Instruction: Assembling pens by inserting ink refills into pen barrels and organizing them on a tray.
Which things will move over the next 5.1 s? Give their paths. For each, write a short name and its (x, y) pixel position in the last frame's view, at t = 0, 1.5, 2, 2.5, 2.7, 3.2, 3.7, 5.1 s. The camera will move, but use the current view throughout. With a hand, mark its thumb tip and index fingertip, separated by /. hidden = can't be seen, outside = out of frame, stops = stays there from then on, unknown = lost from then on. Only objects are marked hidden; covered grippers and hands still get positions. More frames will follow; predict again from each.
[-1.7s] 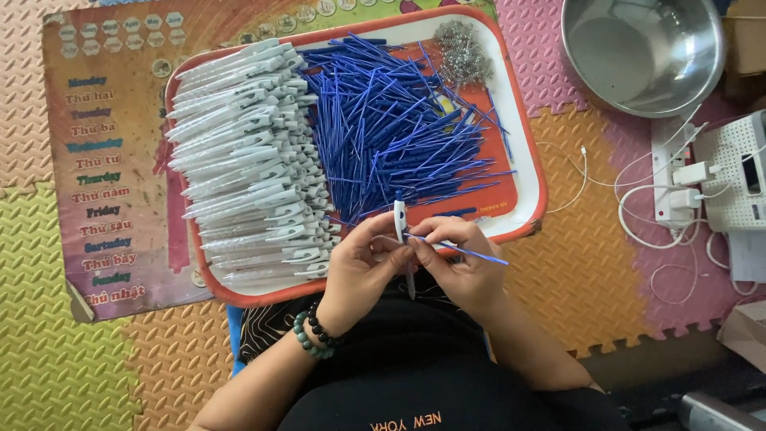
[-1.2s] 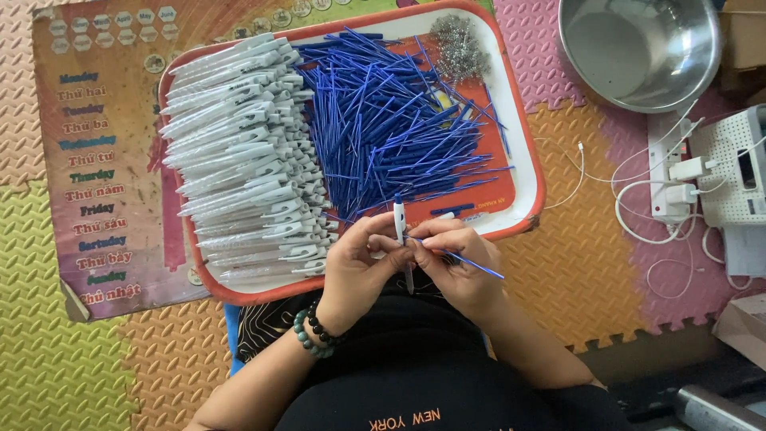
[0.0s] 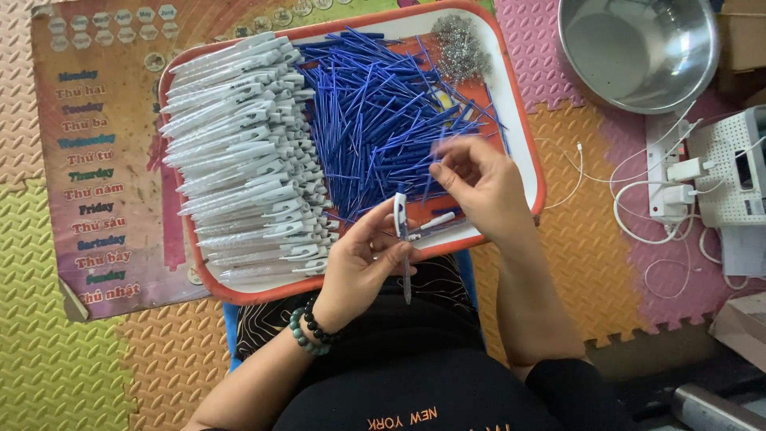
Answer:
thin blue ink refill: hidden (456, 207) (456, 230) (453, 238) (452, 247) (453, 252) (452, 256) hidden
left hand: (404, 244)/(390, 194) (397, 236)/(376, 183) (406, 241)/(389, 193) (408, 245)/(392, 199) (408, 247)/(392, 201) (405, 248)/(390, 202) (405, 250)/(392, 206) (409, 251)/(397, 205)
right hand: (428, 170)/(440, 143) (449, 198)/(434, 189) (425, 223)/(428, 215) (411, 232)/(424, 231) (408, 235)/(424, 237) (411, 234)/(426, 239) (408, 235)/(425, 241) (412, 193)/(414, 185)

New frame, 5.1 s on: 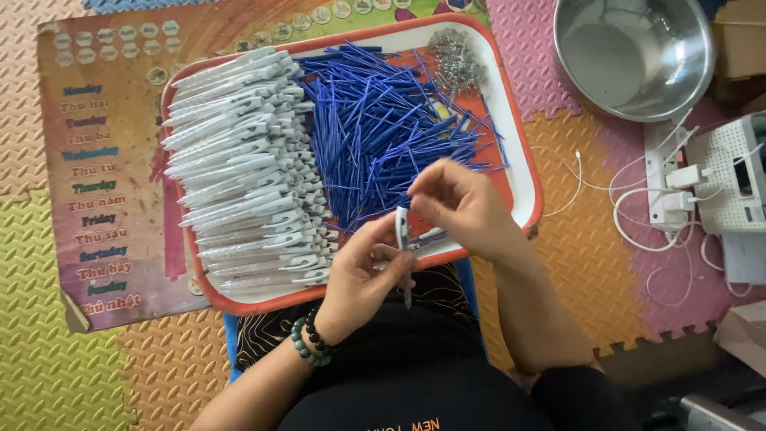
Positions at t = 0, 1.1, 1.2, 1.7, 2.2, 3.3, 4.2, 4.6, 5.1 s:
white and clear pen barrel: (405, 255) (404, 261) (405, 262) (407, 268) (396, 273) (367, 278) hidden hidden hidden
thin blue ink refill: hidden hidden hidden hidden hidden (429, 200) (492, 164) (477, 136) (495, 119)
dark blue pen plunger: (405, 201) (432, 176) (438, 163) hidden hidden hidden hidden hidden hidden
left hand: (409, 255)/(397, 210) (410, 261)/(405, 210) (409, 260)/(404, 208) (405, 256)/(408, 218) (389, 248)/(412, 221) (371, 251)/(394, 232) (241, 199)/(249, 187) (250, 188)/(265, 179) (246, 191)/(260, 179)
right hand: (411, 198)/(413, 189) (436, 159)/(425, 153) (438, 150)/(433, 137) (422, 190)/(406, 191) (425, 203)/(409, 206) (455, 176)/(436, 184) (515, 149)/(498, 156) (472, 130)/(460, 139) (488, 113)/(471, 121)

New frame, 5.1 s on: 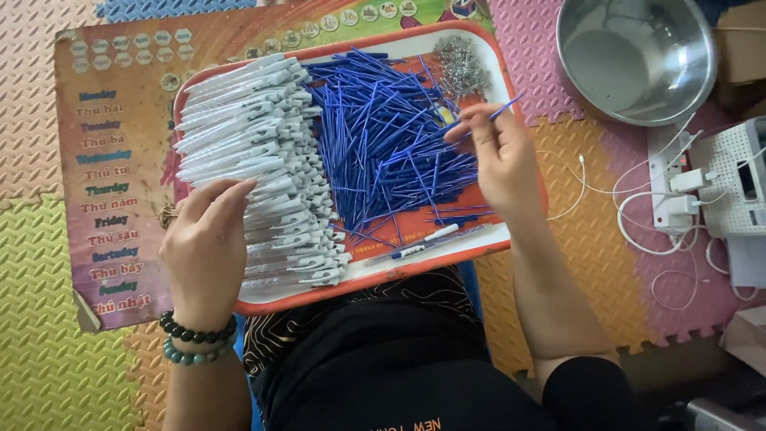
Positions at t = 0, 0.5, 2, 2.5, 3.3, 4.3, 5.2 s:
white and clear pen barrel: (420, 241) (420, 241) (420, 241) (402, 244) (399, 225) (400, 235) (405, 253)
thin blue ink refill: hidden hidden hidden (441, 187) (483, 189) (463, 230) (463, 164)
dark blue pen plunger: hidden hidden hidden hidden hidden (403, 174) (416, 192)
left hand: (242, 196)/(256, 183) (246, 202)/(261, 186) (403, 249)/(397, 239) (396, 243)/(393, 235) (388, 233)/(405, 206) (395, 241)/(401, 211) (401, 256)/(411, 228)
right hand: (481, 114)/(464, 122) (431, 156)/(436, 146) (436, 161)/(446, 145) (443, 157)/(449, 141) (448, 201)/(466, 190) (412, 222)/(433, 222) (414, 181)/(417, 191)

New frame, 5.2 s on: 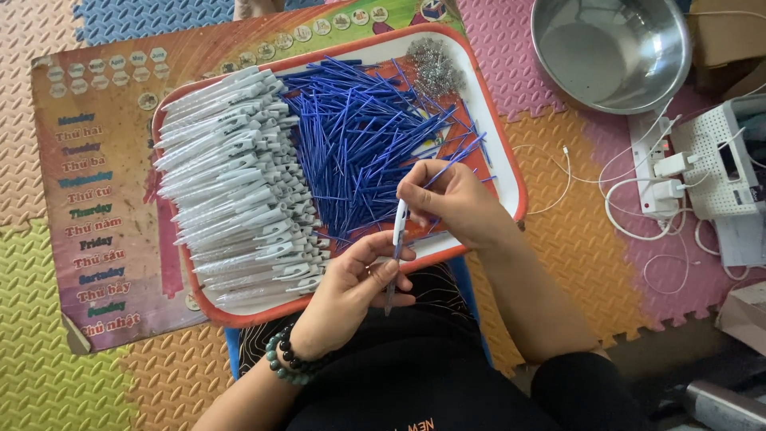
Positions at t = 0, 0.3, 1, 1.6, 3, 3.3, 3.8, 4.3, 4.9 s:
white and clear pen barrel: (395, 256) (394, 256) (391, 259) (387, 257) (384, 266) (386, 296) (372, 298) (375, 303) (371, 293)
thin blue ink refill: (448, 166) (447, 163) (454, 159) (455, 155) (485, 113) (486, 109) (450, 117) hidden hidden
thin blue ink refill: hidden hidden hidden hidden (411, 191) (413, 192) (397, 185) (384, 182) (425, 216)
dark blue pen plunger: (403, 196) (403, 195) (407, 186) (403, 187) (432, 147) (434, 144) (417, 144) hidden hidden
left hand: (393, 260)/(401, 232) (391, 260)/(401, 231) (386, 261)/(400, 233) (382, 259)/(393, 230) (383, 275)/(393, 241) (386, 300)/(394, 230) (372, 299)/(375, 228) (375, 303)/(370, 232) (369, 289)/(372, 224)
right hand: (400, 185)/(405, 195) (407, 180)/(398, 187) (416, 164)/(401, 165) (404, 174)/(398, 169) (428, 117)/(444, 136) (427, 110)/(444, 132) (412, 123)/(433, 114) (385, 173)/(380, 183) (421, 200)/(391, 199)

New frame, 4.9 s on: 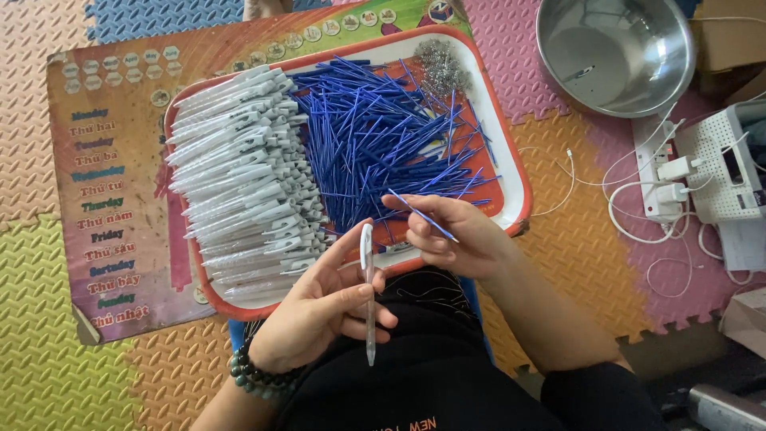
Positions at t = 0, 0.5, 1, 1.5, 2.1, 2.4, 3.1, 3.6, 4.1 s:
white and clear pen barrel: (369, 293) (376, 284) (335, 267) (204, 226) hidden hidden hidden hidden hidden
white and clear pen barrel: (419, 244) (419, 244) (419, 244) (419, 244) (417, 239) (416, 229) (381, 263) stops
thin blue ink refill: (423, 215) (408, 241) (404, 218) (472, 75) hidden hidden hidden hidden hidden
thin blue ink refill: hidden hidden hidden hidden hidden hidden (436, 208) (441, 226) (434, 245)
dark blue pen plunger: hidden hidden hidden (380, 256) (378, 248) (372, 228) (368, 216) (365, 206) (366, 206)
left hand: (366, 289)/(370, 224) (370, 268)/(387, 221) (339, 244)/(364, 230) (204, 246)/(194, 224) (257, 245)/(262, 226) (280, 244)/(266, 223) (378, 263)/(374, 214) (383, 268)/(386, 222) (386, 271)/(387, 224)
right hand: (419, 200)/(389, 199) (399, 216)/(383, 222) (397, 219)/(387, 215) (457, 90)/(458, 83) (429, 239)/(434, 231) (419, 230)/(424, 222) (444, 195)/(426, 217) (394, 243)/(409, 234) (382, 248)/(402, 243)

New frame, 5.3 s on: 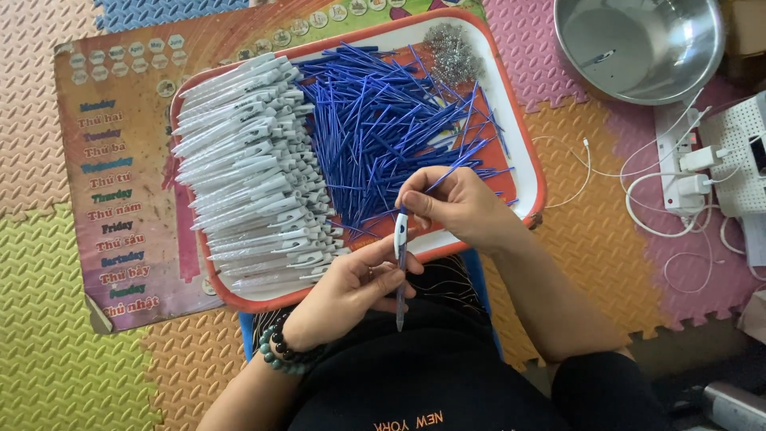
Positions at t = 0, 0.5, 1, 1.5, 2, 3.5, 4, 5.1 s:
white and clear pen barrel: (401, 271) (402, 284) (389, 270) (377, 294) (361, 274) hidden hidden hidden
thin blue ink refill: (443, 177) (465, 143) hidden hidden hidden hidden hidden hidden
thin blue ink refill: hidden hidden (408, 220) (407, 201) (416, 198) (477, 56) hidden hidden
dark blue pen plunger: (403, 210) (427, 174) hidden hidden hidden hidden hidden hidden
orange and white tray: (358, 160) (358, 160) (358, 160) (358, 160) (358, 160) (358, 160) (358, 160) (360, 180)
left hand: (397, 272)/(409, 228) (401, 286)/(415, 241) (377, 255)/(392, 231) (368, 273)/(389, 258) (354, 257)/(374, 242) (252, 250)/(255, 228) (232, 250)/(224, 228) (192, 244)/(182, 222)
right hand: (401, 197)/(399, 206) (435, 147)/(422, 151) (403, 201)/(374, 214) (431, 166)/(414, 176) (438, 161)/(425, 171) (473, 78)/(478, 66) (494, 122)/(490, 105) (520, 150)/(528, 124)

